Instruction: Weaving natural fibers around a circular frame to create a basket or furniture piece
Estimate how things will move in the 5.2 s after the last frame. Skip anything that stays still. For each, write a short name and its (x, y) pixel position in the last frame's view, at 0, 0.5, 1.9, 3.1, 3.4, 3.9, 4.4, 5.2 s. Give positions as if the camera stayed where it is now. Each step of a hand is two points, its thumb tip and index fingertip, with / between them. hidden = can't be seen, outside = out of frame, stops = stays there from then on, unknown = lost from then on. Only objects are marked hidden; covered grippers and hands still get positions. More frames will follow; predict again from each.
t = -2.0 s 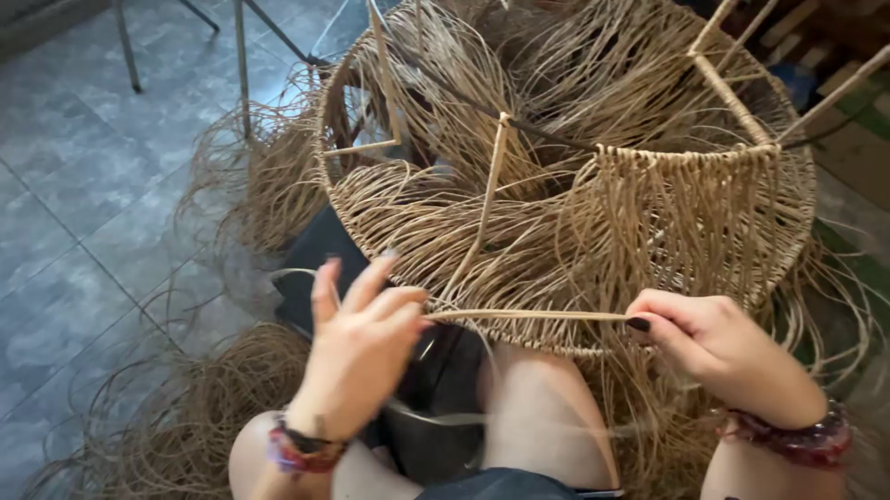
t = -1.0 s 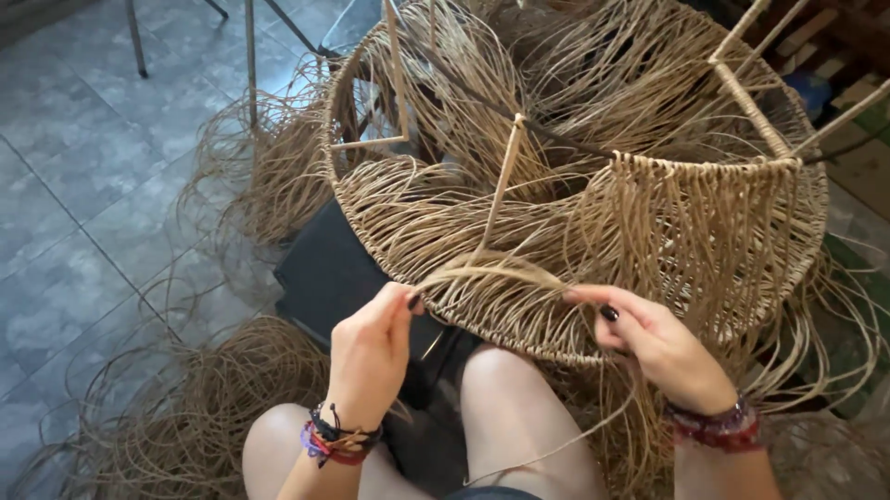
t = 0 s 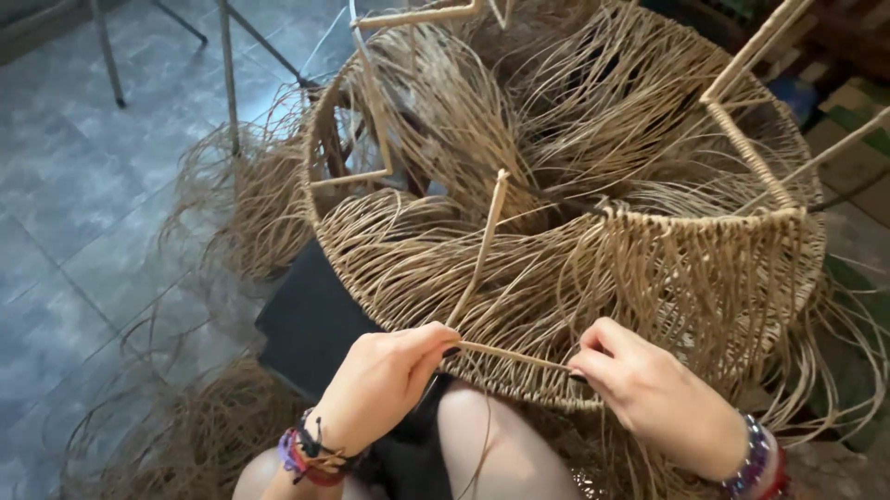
long tan fiber strand: (512, 356) (545, 274) (590, 228) (562, 245) stops
left hand: (445, 350)/(455, 345) (457, 264)/(488, 260) (586, 199)/(584, 198) (560, 278)/(555, 296) (567, 264)/(562, 303) (559, 303)/(573, 304) (566, 334)/(580, 351) (564, 335)/(578, 350)
right hand: (580, 374)/(584, 375) (643, 321)/(611, 295) (576, 271)/(580, 287) (577, 269)/(571, 255) (576, 270)/(568, 258) (575, 266)/(564, 257) stops

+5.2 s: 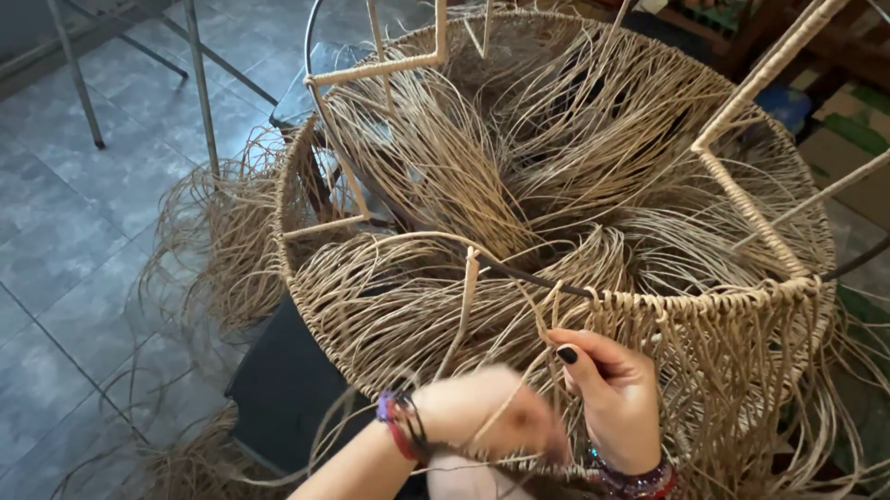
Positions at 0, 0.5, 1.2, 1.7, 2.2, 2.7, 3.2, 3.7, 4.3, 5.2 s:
long tan fiber strand: (544, 322) (543, 322) (544, 320) (547, 322) (550, 310) (559, 294) (547, 278) (543, 296) (565, 292) (519, 287)
left hand: (549, 439)/(566, 457) (547, 450)/(537, 459) (546, 386)/(544, 420) (543, 368)/(537, 407) (525, 368)/(519, 318) (545, 229)/(546, 239) (539, 170)/(535, 197) (504, 347)/(497, 380) (481, 392)/(496, 321) (476, 345)/(485, 378)
right hand: (566, 348)/(554, 334) (566, 348)/(555, 333) (561, 349)/(553, 332) (562, 350)/(551, 333) (551, 353)/(535, 342) (565, 355)/(554, 361) (550, 361)/(541, 358) (506, 388)/(491, 352) (574, 303)/(560, 272) (509, 307)/(494, 279)

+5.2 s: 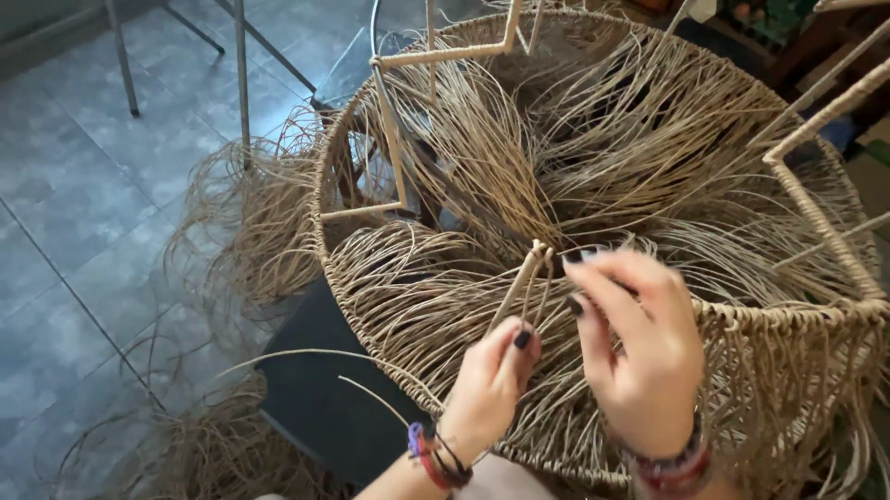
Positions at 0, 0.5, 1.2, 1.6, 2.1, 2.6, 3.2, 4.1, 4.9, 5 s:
long tan fiber strand: (542, 285) (555, 310) (647, 369) (674, 414) outside outside stops
left hand: (528, 331)/(534, 365) (530, 355)/(556, 366) (599, 437)/(617, 437) (626, 456)/(644, 471) (486, 496)/(502, 460) outside outside outside outside outside
right hand: (586, 293)/(573, 264) (553, 256)/(560, 249) (674, 418)/(669, 397) (634, 474)/(585, 437) (603, 482)/(697, 452) outside outside outside outside outside

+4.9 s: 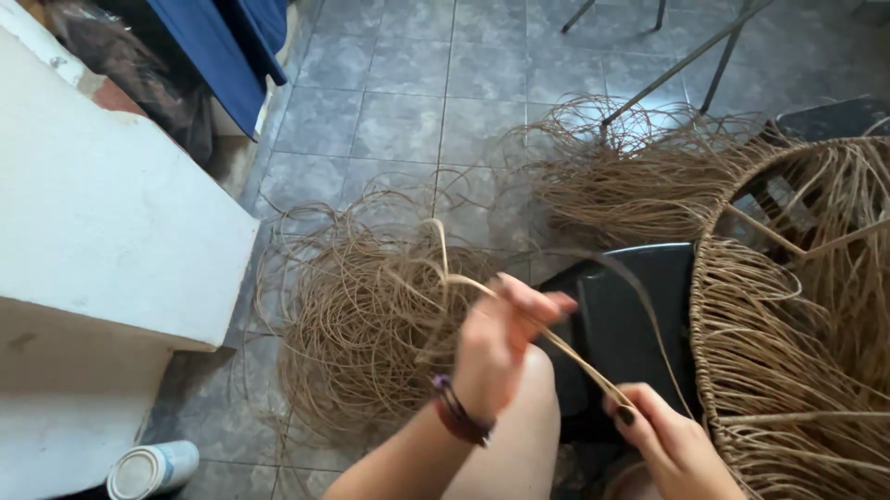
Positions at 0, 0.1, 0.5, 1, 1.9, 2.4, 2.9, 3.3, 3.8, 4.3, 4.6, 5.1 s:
long tan fiber strand: (556, 340) (530, 315) (508, 298) (493, 306) (575, 358) (566, 358) (576, 369) (577, 323) (533, 357) (597, 334) (619, 348) (717, 406)
left hand: (506, 288)/(532, 308) (608, 353)/(611, 389) (550, 311)/(591, 334) (542, 318)/(561, 349) (504, 287)/(519, 290) (522, 309)/(548, 327) (542, 361)/(562, 343) (432, 279)/(455, 294) (632, 419)/(619, 441) (618, 358)/(624, 403) (688, 494)/(714, 462) outside
right hand: (628, 415)/(610, 410) (611, 407)/(607, 360) (609, 408)/(592, 379) (570, 382)/(555, 357) (647, 437)/(639, 430) (641, 441)/(620, 443) (668, 396)/(636, 396) (701, 411)/(678, 401) (680, 392)/(655, 386) (724, 433)/(674, 427) (733, 432)/(716, 453) (753, 433)/(710, 419)

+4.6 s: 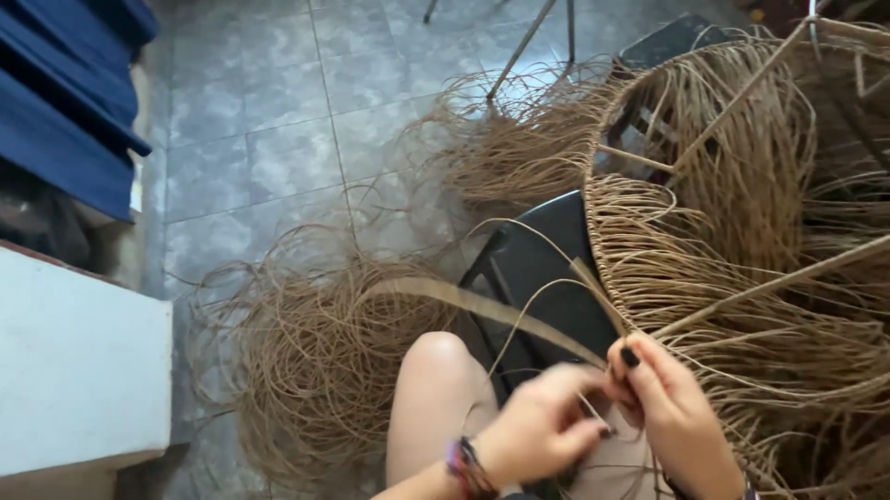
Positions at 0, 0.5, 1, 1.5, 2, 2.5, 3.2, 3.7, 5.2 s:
long tan fiber strand: (515, 317) (608, 339) (614, 376) (623, 387) (674, 411) (712, 450) (764, 492) (799, 495) (824, 465)
left hand: (601, 427)/(614, 390) (630, 454)/(631, 470) (595, 345)/(639, 331) (632, 361)/(676, 373) (677, 422)/(653, 398) (641, 432)/(644, 376) (734, 477)/(735, 492) (764, 475)/outside (752, 422)/(778, 447)
right hand: (624, 357)/(617, 381) (637, 352)/(603, 353) (646, 403)/(614, 398) (644, 415)/(606, 405) (675, 417)/(660, 418) (803, 493)/(773, 475) outside outside (869, 491)/(845, 494)

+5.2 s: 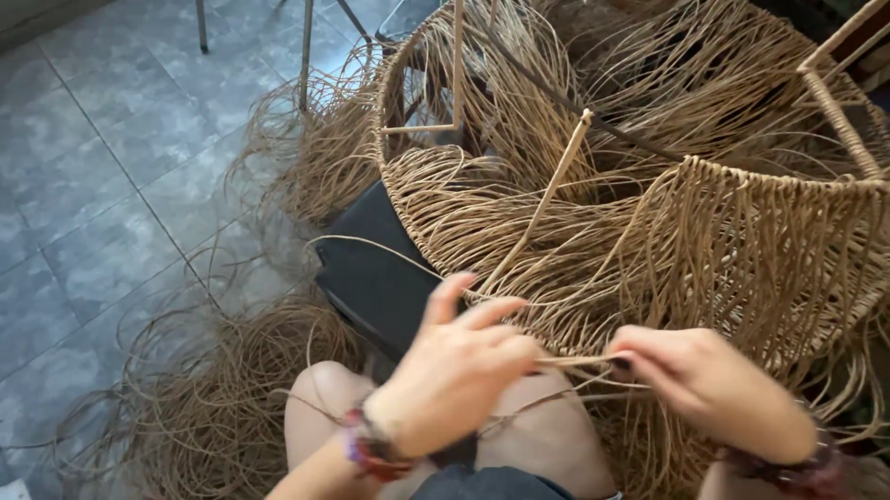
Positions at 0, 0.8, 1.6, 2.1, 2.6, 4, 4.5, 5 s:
long tan fiber strand: (577, 361) (549, 350) (553, 305) (549, 299) (617, 272) (638, 191) (653, 166) (639, 180)
left hand: (503, 358)/(528, 370) (565, 378)/(549, 295) (462, 284)/(471, 280) (465, 256)/(476, 255) (497, 253)/(519, 216) (618, 227)/(604, 241) (654, 151)/(656, 145) (630, 213)/(616, 216)
right hand: (621, 362)/(614, 369) (578, 360)/(578, 359) (651, 342)/(631, 335) (640, 356)/(637, 355) (740, 278)/(701, 277) (633, 231)/(615, 224) (644, 206)/(657, 187) (644, 218)/(631, 216)

